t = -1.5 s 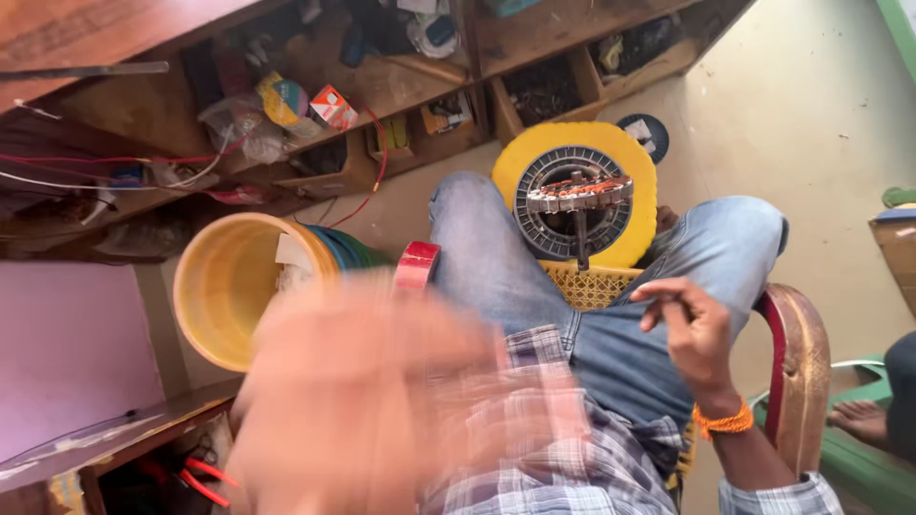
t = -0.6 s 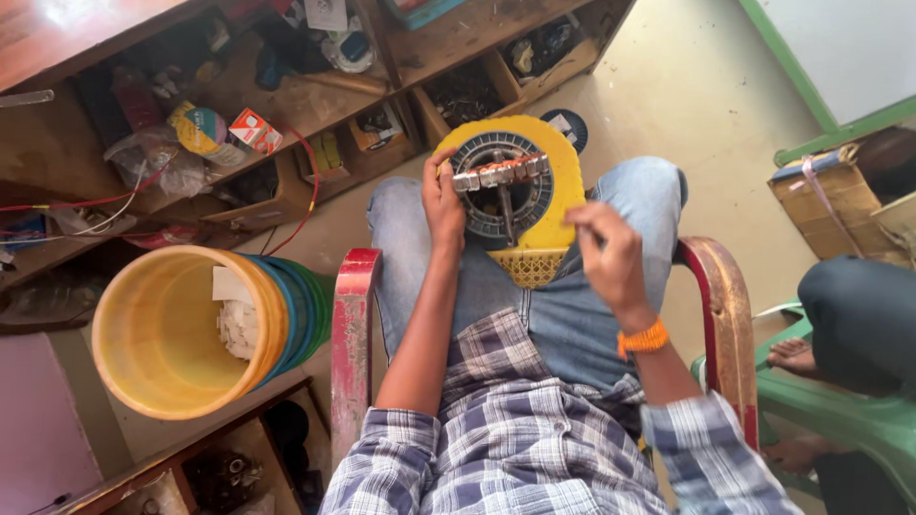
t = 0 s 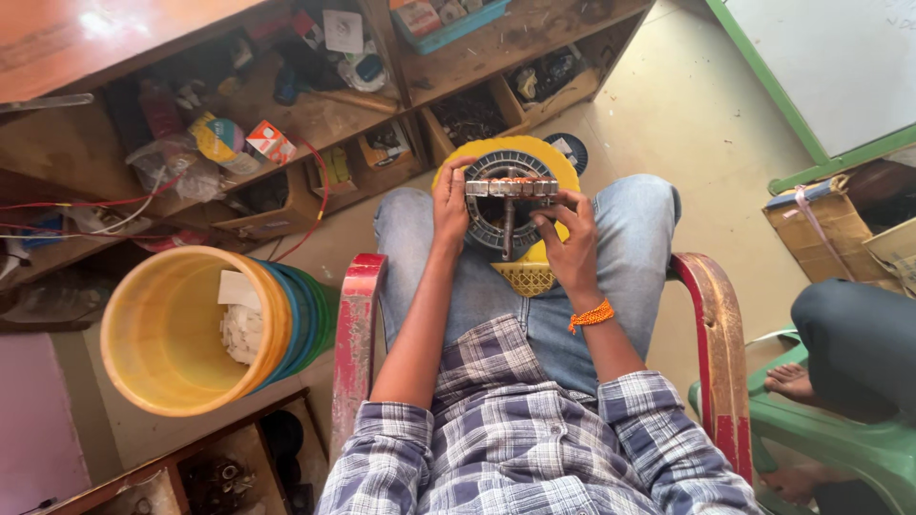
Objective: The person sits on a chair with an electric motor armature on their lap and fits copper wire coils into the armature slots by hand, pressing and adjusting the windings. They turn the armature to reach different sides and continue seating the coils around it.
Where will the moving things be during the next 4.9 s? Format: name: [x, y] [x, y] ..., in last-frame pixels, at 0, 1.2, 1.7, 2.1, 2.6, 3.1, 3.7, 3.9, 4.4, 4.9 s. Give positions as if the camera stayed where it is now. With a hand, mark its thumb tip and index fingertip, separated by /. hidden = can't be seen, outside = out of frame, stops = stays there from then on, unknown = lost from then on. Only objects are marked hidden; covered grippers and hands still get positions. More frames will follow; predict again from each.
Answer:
left hand: [461, 164]/[475, 155] [506, 167]/[509, 150] [539, 180]/[510, 176] [512, 170]/[503, 167] [515, 167]/[510, 162] [521, 168]/[516, 163] [523, 167]/[520, 156] [494, 190]/[507, 182] [506, 212]/[525, 197] [511, 207]/[506, 201]
right hand: [538, 219]/[539, 212] [523, 231]/[521, 229] [530, 219]/[526, 219] [508, 235]/[506, 233] [505, 247]/[502, 239] [525, 214]/[528, 204] [528, 218]/[516, 205] [532, 220]/[515, 199] [547, 223]/[525, 201] [549, 224]/[546, 219]

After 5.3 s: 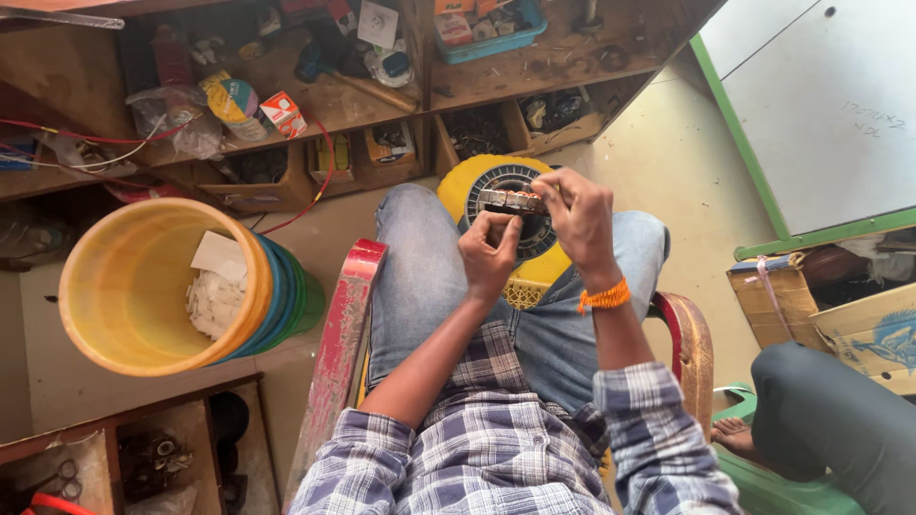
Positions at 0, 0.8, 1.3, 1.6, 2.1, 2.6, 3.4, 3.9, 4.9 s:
left hand: [517, 218]/[512, 224] [535, 218]/[529, 189] [529, 220]/[528, 159] [525, 218]/[536, 171] [520, 231]/[534, 218] [513, 222]/[504, 229] [524, 218]/[519, 185] [515, 218]/[506, 175] [511, 215]/[504, 218]
right hand: [538, 184]/[539, 182] [562, 179]/[567, 178] [553, 221]/[554, 219] [535, 227]/[538, 225] [529, 240]/[531, 236] [542, 241]/[547, 237] [557, 192]/[560, 190] [528, 234]/[528, 227] [532, 227]/[536, 222]

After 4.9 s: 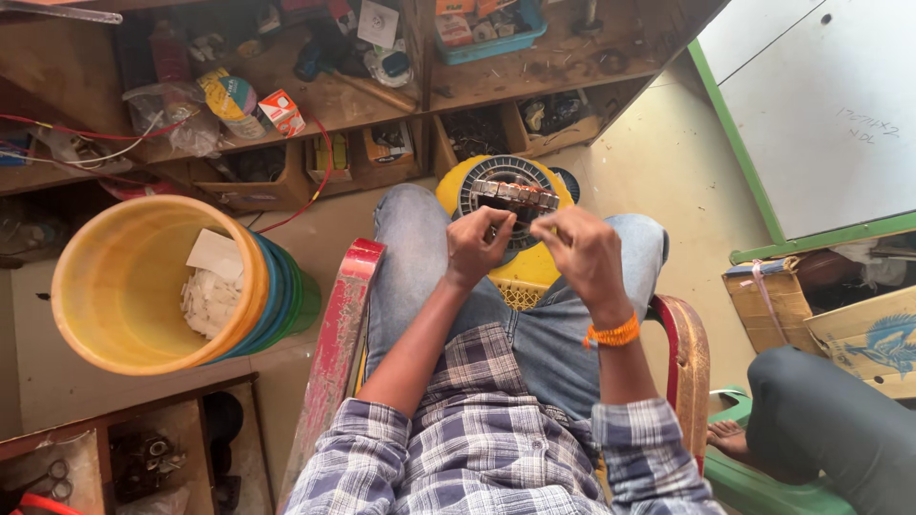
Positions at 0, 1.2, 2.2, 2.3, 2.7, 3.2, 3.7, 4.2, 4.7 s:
left hand: [513, 216]/[506, 219] [528, 214]/[518, 160] [507, 217]/[503, 222] [507, 217]/[503, 226] [512, 213]/[511, 221] [523, 215]/[524, 167] [520, 213]/[524, 174] [515, 232]/[522, 224] [509, 222]/[508, 231]
right hand: [534, 228]/[539, 223] [551, 204]/[552, 201] [547, 229]/[551, 225] [543, 206]/[546, 202] [532, 170]/[533, 166] [577, 202]/[577, 199] [547, 234]/[544, 228] [534, 252]/[536, 246] [520, 185]/[525, 183]

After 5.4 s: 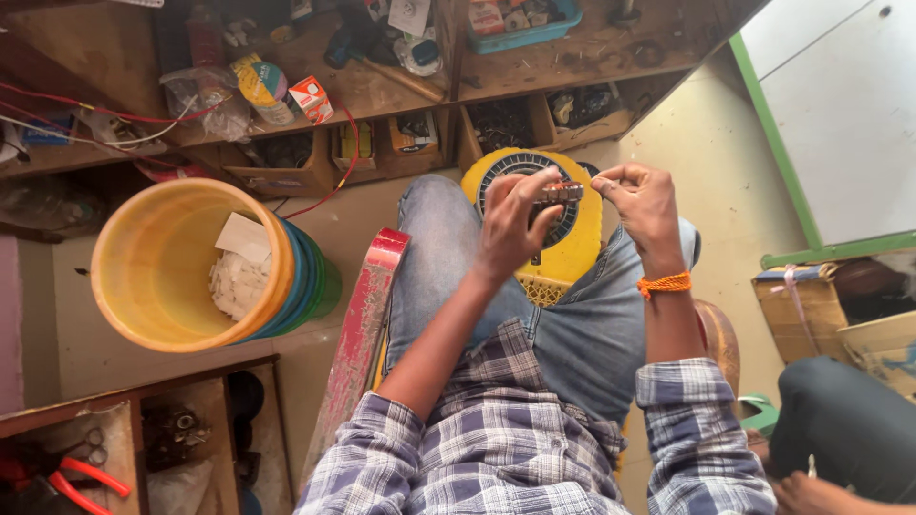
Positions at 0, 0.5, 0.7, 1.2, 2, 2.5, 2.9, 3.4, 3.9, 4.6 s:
motor armature with copper windings: [545, 195] [546, 198] [543, 194] [537, 194] [527, 196] [548, 193] [544, 196] [556, 202] [557, 196] [547, 194]
left hand: [555, 210]/[547, 179] [546, 208]/[544, 160] [543, 209]/[553, 178] [542, 226]/[555, 217] [533, 209]/[531, 216] [557, 207]/[551, 165] [541, 208]/[535, 160] [544, 212]/[561, 166] [550, 207]/[563, 176] [551, 225]/[552, 214]
right hand: [596, 182]/[599, 182] [576, 226]/[579, 222] [545, 238]/[547, 233] [563, 259]/[566, 254] [541, 171]/[546, 169] [581, 172]/[584, 170] [560, 217]/[563, 213] [553, 249]/[555, 249] [558, 262]/[559, 260] [559, 249]/[559, 241]

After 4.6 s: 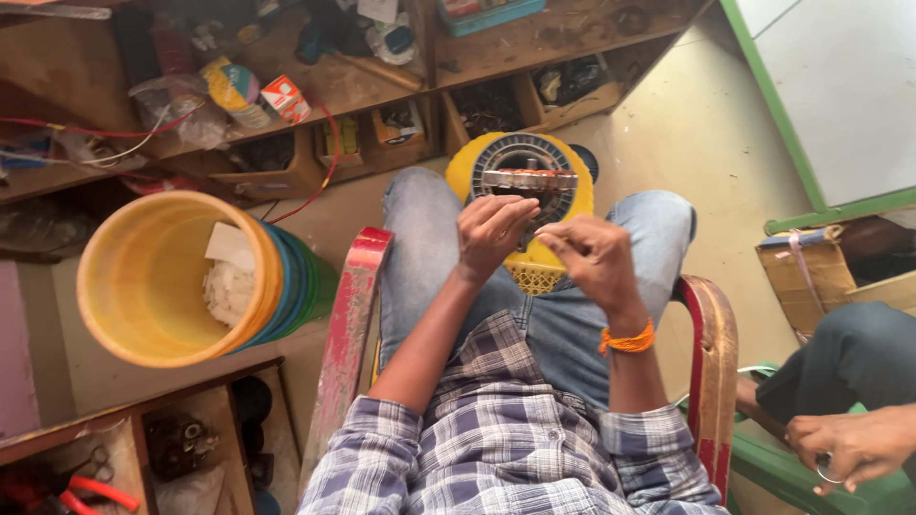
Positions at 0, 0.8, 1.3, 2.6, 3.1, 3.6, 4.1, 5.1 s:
left hand: [535, 212]/[534, 201] [532, 200]/[526, 192] [533, 197]/[527, 148] [536, 195]/[537, 153] [530, 205]/[542, 193] [524, 199]/[514, 207] [525, 196]/[519, 208] [539, 195]/[544, 142]
right hand: [544, 237]/[543, 228] [568, 163]/[571, 160] [553, 208]/[554, 204] [552, 208]/[546, 198] [549, 215]/[546, 198] [565, 213]/[572, 209] [537, 142]/[540, 138] [567, 216]/[569, 215]

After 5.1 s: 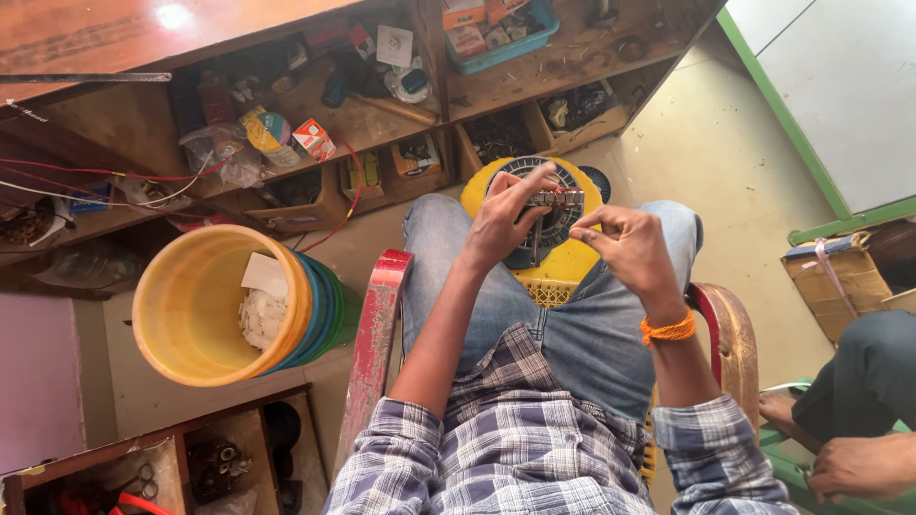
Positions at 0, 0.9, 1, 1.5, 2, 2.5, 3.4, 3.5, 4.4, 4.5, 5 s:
left hand: [548, 214]/[549, 164] [546, 215]/[547, 169] [545, 219]/[552, 184] [541, 223]/[534, 222] [536, 215]/[537, 222] [553, 212]/[545, 206] [547, 213]/[549, 172] [545, 218]/[554, 192] [537, 215]/[537, 221] [540, 213]/[540, 219] [551, 211]/[550, 208]
right hand: [576, 232]/[579, 231] [556, 249]/[556, 246] [550, 252]/[549, 248] [564, 240]/[564, 233] [543, 174]/[543, 170] [597, 173]/[598, 169] [550, 238]/[547, 231] [547, 238]/[546, 231] [548, 171]/[550, 167] [556, 170]/[560, 166] [597, 188]/[599, 187]

